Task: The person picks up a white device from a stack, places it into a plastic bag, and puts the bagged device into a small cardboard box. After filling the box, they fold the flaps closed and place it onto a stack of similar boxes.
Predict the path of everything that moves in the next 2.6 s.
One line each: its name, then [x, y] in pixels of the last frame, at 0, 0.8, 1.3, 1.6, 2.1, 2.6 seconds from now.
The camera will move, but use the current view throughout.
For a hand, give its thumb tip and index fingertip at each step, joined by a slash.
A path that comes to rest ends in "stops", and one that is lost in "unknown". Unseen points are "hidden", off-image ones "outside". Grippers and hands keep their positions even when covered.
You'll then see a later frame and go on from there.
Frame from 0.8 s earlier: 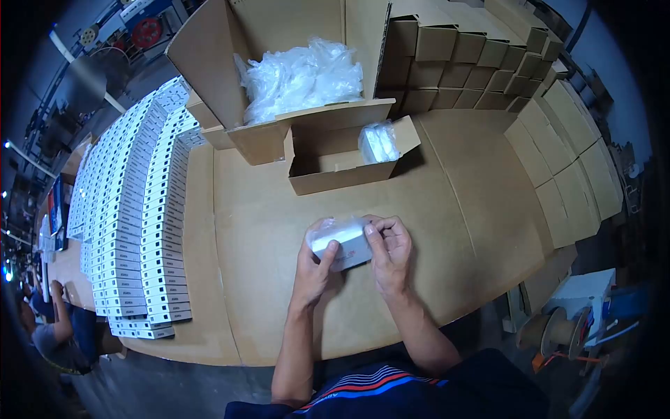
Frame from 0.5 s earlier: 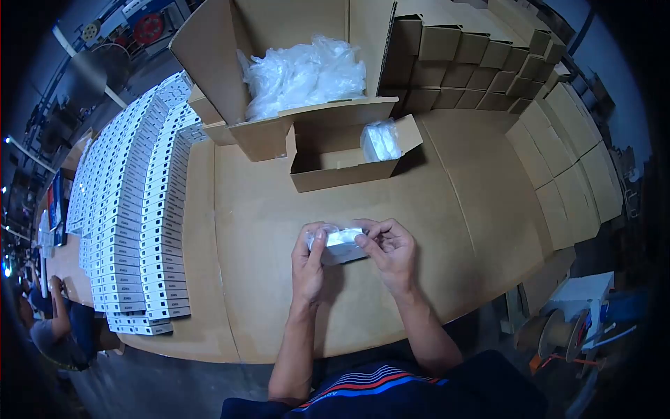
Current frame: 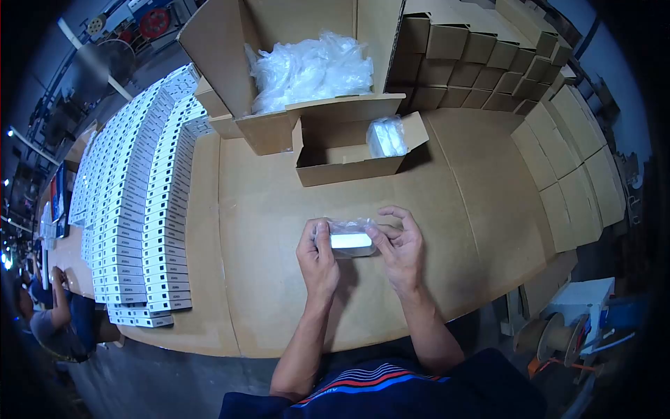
white boxed device in clear plastic bag: [350, 240] [360, 237] [353, 245] [366, 170] [372, 132] [364, 138]
left hand: [321, 222]/[333, 227] [345, 249]/[344, 225] [348, 253]/[335, 212] [326, 212]/[304, 169] [323, 215]/[300, 168] [315, 217]/[292, 169]
right hand: [371, 230]/[374, 220] [370, 251]/[371, 230] [374, 253]/[369, 243] [386, 185]/[389, 175] [376, 148]/[380, 139] [367, 154]/[376, 145]

